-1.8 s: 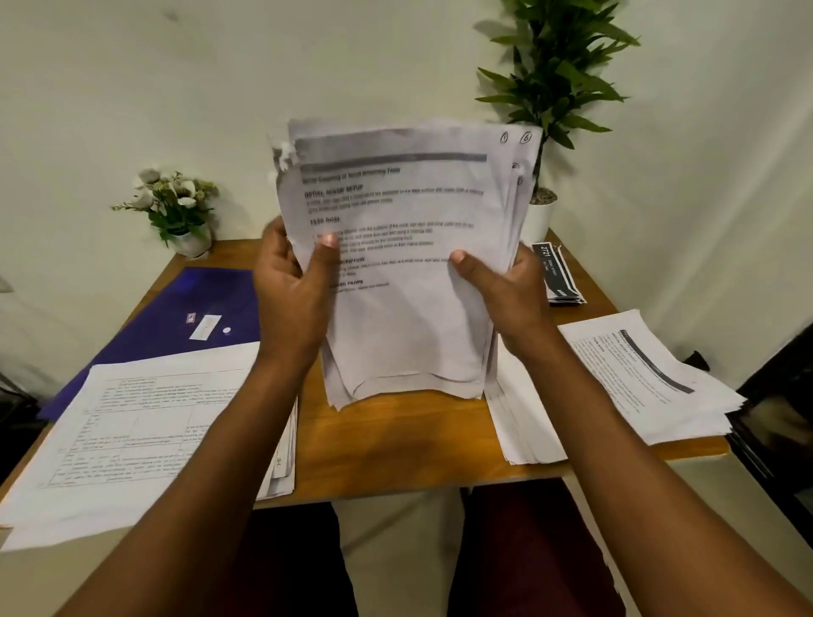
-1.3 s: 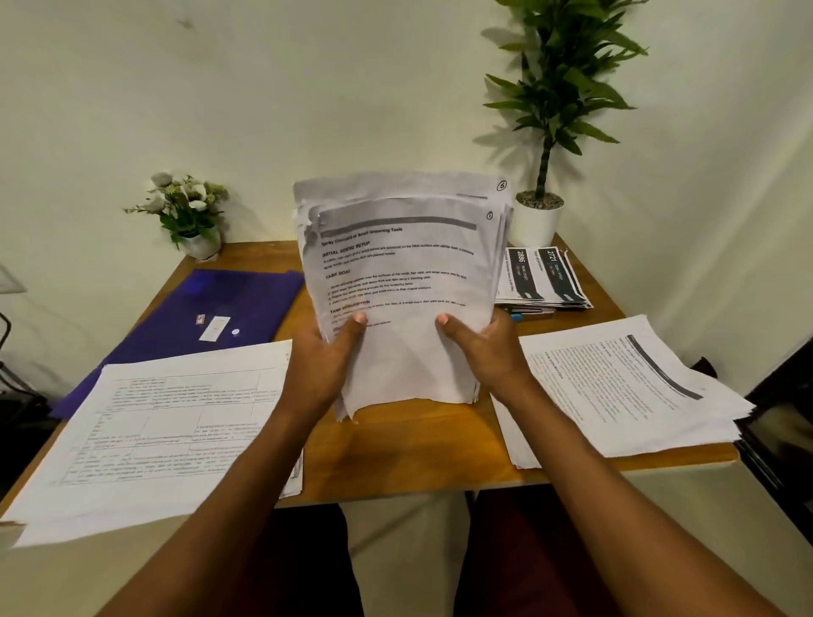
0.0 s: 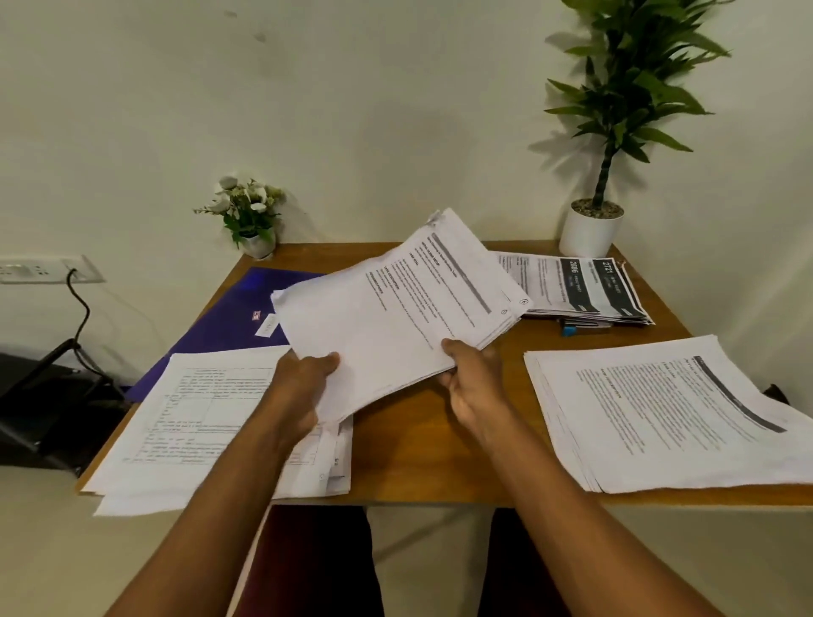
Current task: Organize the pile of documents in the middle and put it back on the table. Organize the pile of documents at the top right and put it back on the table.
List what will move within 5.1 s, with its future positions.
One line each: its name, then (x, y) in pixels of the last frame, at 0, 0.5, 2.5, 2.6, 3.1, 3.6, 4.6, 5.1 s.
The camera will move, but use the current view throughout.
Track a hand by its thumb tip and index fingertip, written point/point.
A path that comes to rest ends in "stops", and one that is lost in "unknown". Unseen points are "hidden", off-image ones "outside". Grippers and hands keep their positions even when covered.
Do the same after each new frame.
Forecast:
stack of white printed papers with thin gray header: (400, 312) (318, 285) (292, 294) stops
dark-banded sheet 2886: (553, 285) (553, 285) (531, 265) (542, 251) (471, 308) (499, 371) (460, 310) (462, 335)
dark-banded sheet 2721: (617, 288) (617, 288) hidden hidden hidden (553, 269) hidden hidden
left hand: (336, 354)/(326, 345) (253, 291)/(241, 306) (495, 288)/(505, 272) (488, 272)/(498, 255) (470, 345)/(474, 304) (494, 370)/(460, 330) (415, 293)/(410, 281) (414, 317)/(416, 305)
right hand: (441, 342)/(456, 325) (416, 335)/(415, 322) (481, 319)/(454, 338) (478, 313)/(453, 336) (504, 302)/(515, 303) (531, 369)/(539, 346) (500, 302)/(511, 285) (502, 313)/(505, 296)

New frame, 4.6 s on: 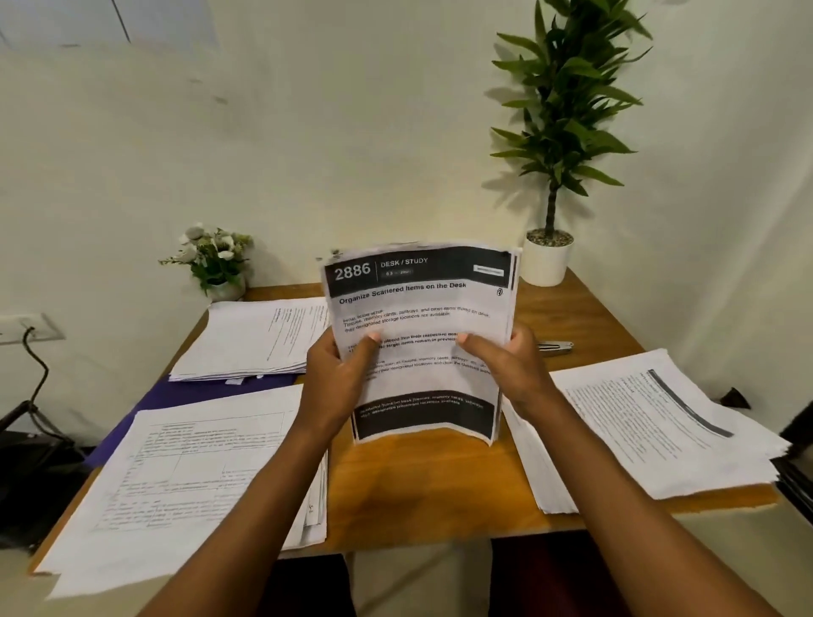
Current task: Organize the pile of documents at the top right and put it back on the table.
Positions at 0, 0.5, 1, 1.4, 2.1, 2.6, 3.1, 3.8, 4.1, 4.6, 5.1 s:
dark-banded sheet 2886: (422, 343) (421, 375) (407, 405) (413, 405) (421, 405) (405, 394) (479, 314) (513, 319) (521, 312) stops
dark-banded sheet 2721: hidden hidden hidden hidden hidden (342, 347) (412, 415) (415, 417) (416, 417) (414, 413) (490, 320)
dark-banded sheet 2726: hidden hidden hidden hidden hidden hidden (328, 343) (334, 344) (334, 346) (332, 343) (407, 412)
left hand: (376, 331)/(372, 320) (379, 353)/(380, 342) (380, 409)/(374, 398) (362, 397)/(366, 387) (357, 399)/(361, 391) (353, 395)/(353, 386) stops
right hand: (458, 333)/(467, 317) (461, 343)/(463, 326) (459, 388)/(468, 372) (461, 388)/(473, 375) (470, 379)/(474, 373) (458, 365)/(471, 364) (533, 326)/(543, 323) (528, 335)/(544, 327) (483, 339)/(494, 336) (445, 392)/(447, 376) (519, 342)/(524, 336)

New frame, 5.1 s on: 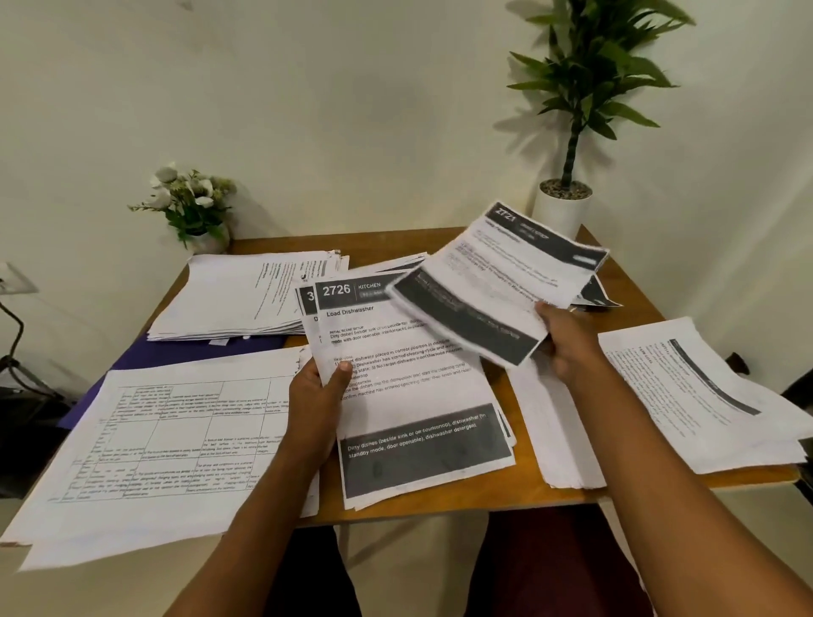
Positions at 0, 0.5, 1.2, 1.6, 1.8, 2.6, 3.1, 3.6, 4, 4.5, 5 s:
dark-banded sheet 2721: (499, 282) (540, 274) (546, 249) (546, 249) (546, 249) (546, 249) (546, 249) (546, 249) (546, 249) (546, 249) hidden
dark-banded sheet 2726: (406, 382) (406, 379) (408, 385) (407, 386) (410, 385) (529, 266) (518, 276) stops
dark-banded sheet 3087: (307, 305) (308, 305) (311, 312) (312, 314) (313, 313) (403, 388) (405, 382) (402, 386) (400, 386) (413, 356) (511, 283)
dark-banded sheet 3644: hidden hidden hidden hidden hidden hidden hidden hidden hidden (325, 321) (405, 389)
right hand: (530, 306)/(535, 300) (543, 295)/(552, 284) (466, 317)/(468, 315) (450, 346)/(454, 339) (452, 350)/(454, 341) (521, 302)/(537, 292) (519, 299)/(534, 293) (457, 317)/(460, 316) (448, 348)/(453, 330) (464, 322)/(466, 319) (544, 310)/(548, 298)

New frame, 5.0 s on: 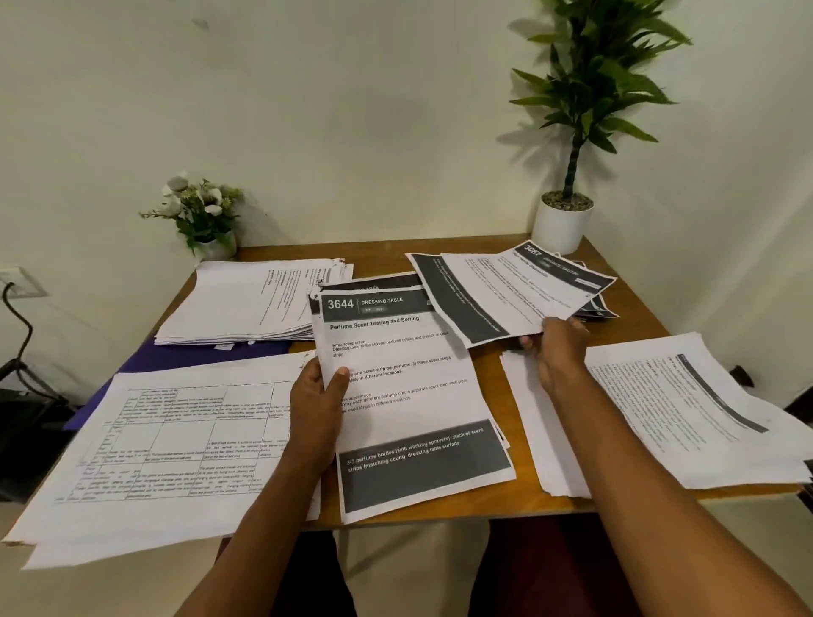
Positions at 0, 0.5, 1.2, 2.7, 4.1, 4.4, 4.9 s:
dark-banded sheet 3087: (511, 290) (588, 281) stops
dark-banded sheet 3644: (406, 394) (413, 396) (414, 395) (589, 307) stops
dark-banded sheet 3667: hidden hidden (326, 315) (408, 395) (506, 304) (501, 304) (477, 321)
dark-banded sheet 2939: hidden hidden (313, 308) (309, 316) (380, 371) (356, 326) (310, 327)
left hand: (342, 368)/(339, 356) (344, 368)/(339, 356) (351, 368)/(340, 354) (342, 370)/(337, 355) (325, 364)/(330, 352) (305, 315)/(312, 302) (237, 310)/(249, 293)
right hand: (544, 318)/(549, 306) (525, 302)/(531, 300) (456, 339)/(464, 337) (511, 313)/(507, 308) (527, 330)/(521, 326) (526, 327)/(518, 325) (507, 327)/(508, 325)

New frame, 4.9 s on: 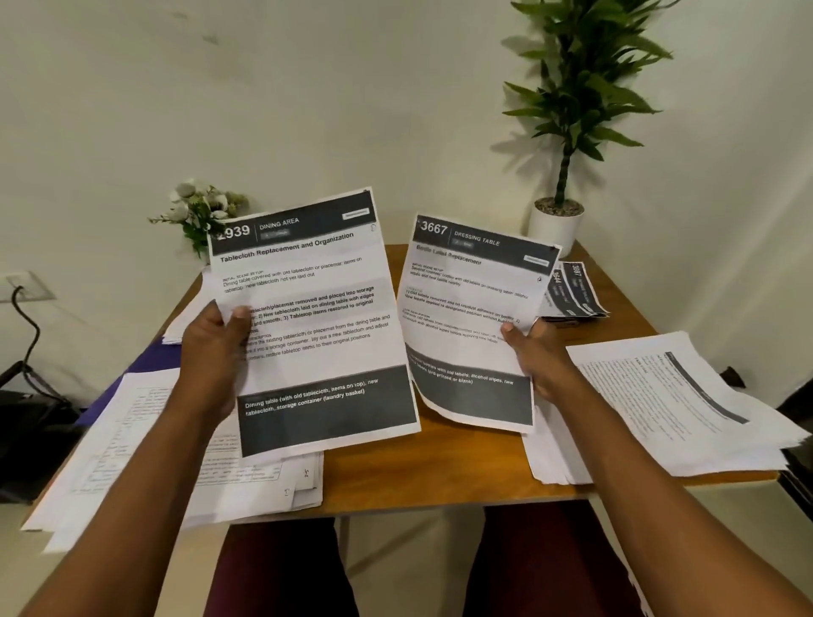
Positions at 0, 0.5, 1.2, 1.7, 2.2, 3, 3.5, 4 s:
dark-banded sheet 3644: (559, 293) (559, 293) (559, 293) (495, 280) (502, 282) (475, 276) (474, 284) (437, 257)
dark-banded sheet 2939: (314, 324) (386, 343) (399, 373) (391, 364) (391, 364) (386, 361) (384, 362) (392, 370)
left hand: (246, 307)/(257, 292) (319, 317)/(325, 316) (349, 359)/(345, 350) (342, 358)/(338, 345) (341, 356)/(338, 343) (330, 354)/(332, 343) (331, 354)/(334, 343) (332, 353)/(323, 343)
right hand: (500, 325)/(502, 325) (453, 328)/(449, 322) (479, 311)/(480, 315) (479, 305)/(489, 308) (494, 308)/(506, 306) (515, 298)/(515, 291) (511, 309)/(507, 297) (461, 313)/(448, 339)

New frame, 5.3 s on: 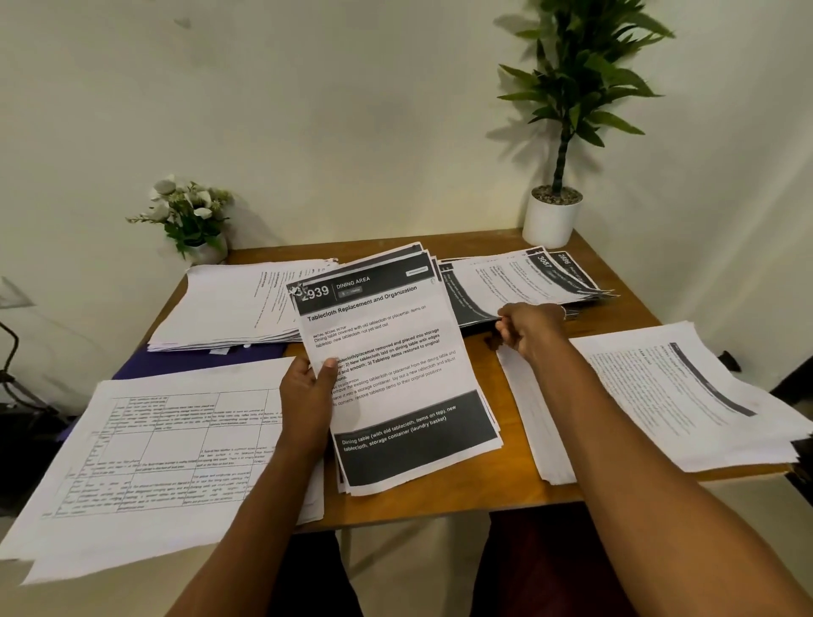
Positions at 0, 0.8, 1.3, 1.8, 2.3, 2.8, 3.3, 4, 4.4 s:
dark-banded sheet 2726: hidden (519, 364) (509, 289) stops
dark-banded sheet 3087: (502, 288) (488, 322) (479, 314) (478, 310) (471, 316) (468, 310) (466, 311) (435, 267) (419, 249)
right hand: (501, 312)/(509, 305) (511, 320)/(527, 309) (478, 331)/(504, 328) (467, 332)/(492, 329) (466, 337)/(492, 310) (471, 329)/(486, 313) (474, 331)/(492, 301) (470, 319)/(463, 309) (441, 353)/(428, 352)

